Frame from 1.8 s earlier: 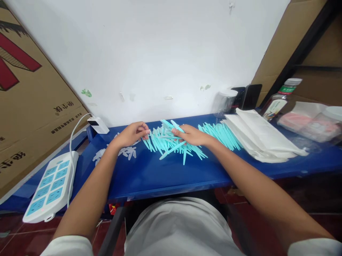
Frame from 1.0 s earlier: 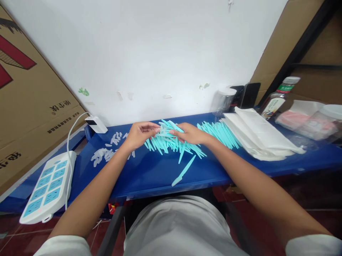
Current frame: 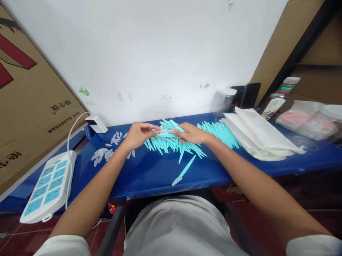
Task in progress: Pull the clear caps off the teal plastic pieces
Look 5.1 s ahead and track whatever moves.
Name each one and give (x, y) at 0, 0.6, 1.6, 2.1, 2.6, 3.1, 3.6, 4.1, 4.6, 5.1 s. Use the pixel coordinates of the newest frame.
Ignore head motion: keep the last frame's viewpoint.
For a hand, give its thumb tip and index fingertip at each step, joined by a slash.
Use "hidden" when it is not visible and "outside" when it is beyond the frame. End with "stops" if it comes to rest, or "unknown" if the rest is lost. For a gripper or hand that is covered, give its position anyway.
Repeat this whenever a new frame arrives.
left hand: (160, 132)/(160, 130) (161, 133)/(160, 130) (153, 137)/(153, 133) (136, 155)/(134, 151) (150, 149)/(143, 149) (162, 133)/(161, 134) (162, 132)/(161, 132) (163, 133)/(164, 133) (164, 131)/(167, 131) (162, 126)/(165, 126)
right hand: (170, 133)/(181, 140) (170, 134)/(182, 142) (170, 133)/(182, 142) (170, 135)/(184, 143) (170, 135)/(182, 143) (170, 133)/(184, 146) (172, 133)/(178, 140) (171, 134)/(174, 140) (170, 133)/(175, 139) (173, 129)/(173, 131)

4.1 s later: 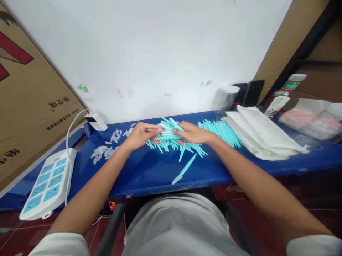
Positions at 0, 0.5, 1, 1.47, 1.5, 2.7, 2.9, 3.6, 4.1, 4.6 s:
left hand: (164, 132)/(165, 131) (165, 129)/(167, 130) (162, 124)/(165, 124) (167, 129)/(169, 123) (167, 129)/(170, 124) (174, 136)/(174, 126) (174, 137)/(174, 124) (162, 124)/(162, 115) (163, 125)/(163, 128) (162, 123)/(161, 126)
right hand: (171, 132)/(175, 139) (170, 132)/(175, 138) (173, 128)/(173, 130) (178, 128)/(175, 125) (178, 128)/(175, 125) (177, 129)/(174, 124) (177, 129)/(174, 123) (176, 132)/(174, 129) (168, 127)/(172, 135) (171, 130)/(173, 138)

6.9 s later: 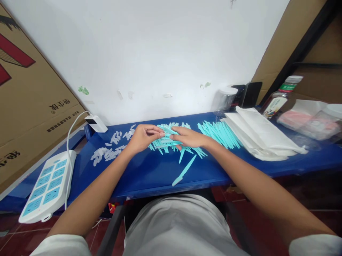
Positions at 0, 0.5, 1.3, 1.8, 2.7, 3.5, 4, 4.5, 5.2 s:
bunch of teal plastic pieces: (169, 136) (169, 138) (163, 134) (157, 139) (159, 141) (164, 142) (164, 141) (163, 141) (167, 140)
left hand: (166, 136)/(163, 134) (167, 137)/(164, 136) (178, 145)/(178, 135) (175, 137)/(170, 149) (181, 146)/(168, 151) (179, 142)/(170, 152) (180, 144)/(172, 146) (177, 140)/(171, 142) (179, 142)/(172, 144)
right hand: (169, 137)/(172, 138) (168, 140)/(173, 140) (167, 148)/(165, 145) unknown

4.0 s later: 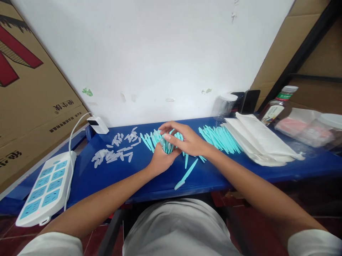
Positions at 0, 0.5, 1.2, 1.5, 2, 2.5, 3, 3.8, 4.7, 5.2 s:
bunch of teal plastic pieces: (167, 145) (167, 144) (171, 144) (172, 146) (174, 146) (176, 144) (176, 140) (125, 113) (126, 118) (142, 123)
left hand: (184, 148)/(176, 150) (181, 144)/(174, 146) (182, 146)/(175, 148) (187, 149)/(175, 154) (189, 153)/(182, 152) (188, 150)/(185, 147) (186, 145)/(185, 150) (139, 111)/(151, 110) (137, 110)/(144, 110) (154, 119)/(161, 120)
right hand: (167, 137)/(161, 133) (168, 144)/(167, 137) (181, 132)/(177, 137) (176, 137)/(173, 135) (179, 138)/(176, 140) (179, 138)/(177, 139) (183, 123)/(182, 125) (127, 158)/(133, 145) (124, 155)/(126, 157) (190, 123)/(196, 128)

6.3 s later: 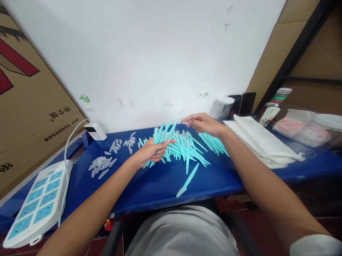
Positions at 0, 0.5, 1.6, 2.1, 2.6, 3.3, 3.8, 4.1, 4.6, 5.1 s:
bunch of teal plastic pieces: (160, 142) (161, 143) (163, 144) (163, 145) (164, 145) (160, 143) (160, 144) (162, 145) (164, 146) (165, 147)
clear plastic cap: (183, 122) (185, 120) (183, 123) (184, 121) (183, 123) (175, 124) hidden hidden hidden hidden
right hand: (187, 123)/(182, 124) (186, 121)/(185, 121) (185, 121)/(183, 120) (186, 118)/(184, 118) (184, 120)/(183, 118) (179, 121)/(177, 121) (189, 110)/(187, 121) (184, 121)/(184, 121) (184, 117)/(185, 122) (183, 118)/(184, 122)

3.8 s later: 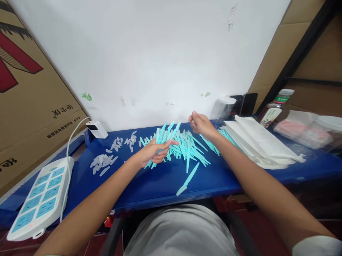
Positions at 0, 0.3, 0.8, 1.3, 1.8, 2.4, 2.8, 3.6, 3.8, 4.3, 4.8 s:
bunch of teal plastic pieces: (162, 142) (164, 144) (165, 144) (166, 145) (166, 144) (166, 145) (166, 144) (167, 146) stops
clear plastic cap: hidden hidden (186, 120) (183, 122) (181, 126) (179, 128) (178, 128) hidden hidden hidden hidden
clear plastic cap: hidden hidden hidden hidden hidden hidden hidden hidden hidden (177, 124) (173, 131)
left hand: (173, 141)/(179, 145) (175, 143)/(180, 148) (175, 144)/(180, 148) (177, 145)/(181, 150) (176, 145)/(181, 149) (176, 146)/(181, 150) (176, 145)/(181, 149) (177, 146)/(181, 152) (177, 146)/(181, 152) (178, 147)/(182, 152) (179, 149)/(183, 155)
right hand: (191, 110)/(189, 120) (186, 120)/(186, 121) (186, 116)/(187, 122) (185, 117)/(186, 121) (183, 124)/(182, 124) (181, 127)/(180, 126) (182, 120)/(182, 125) unknown

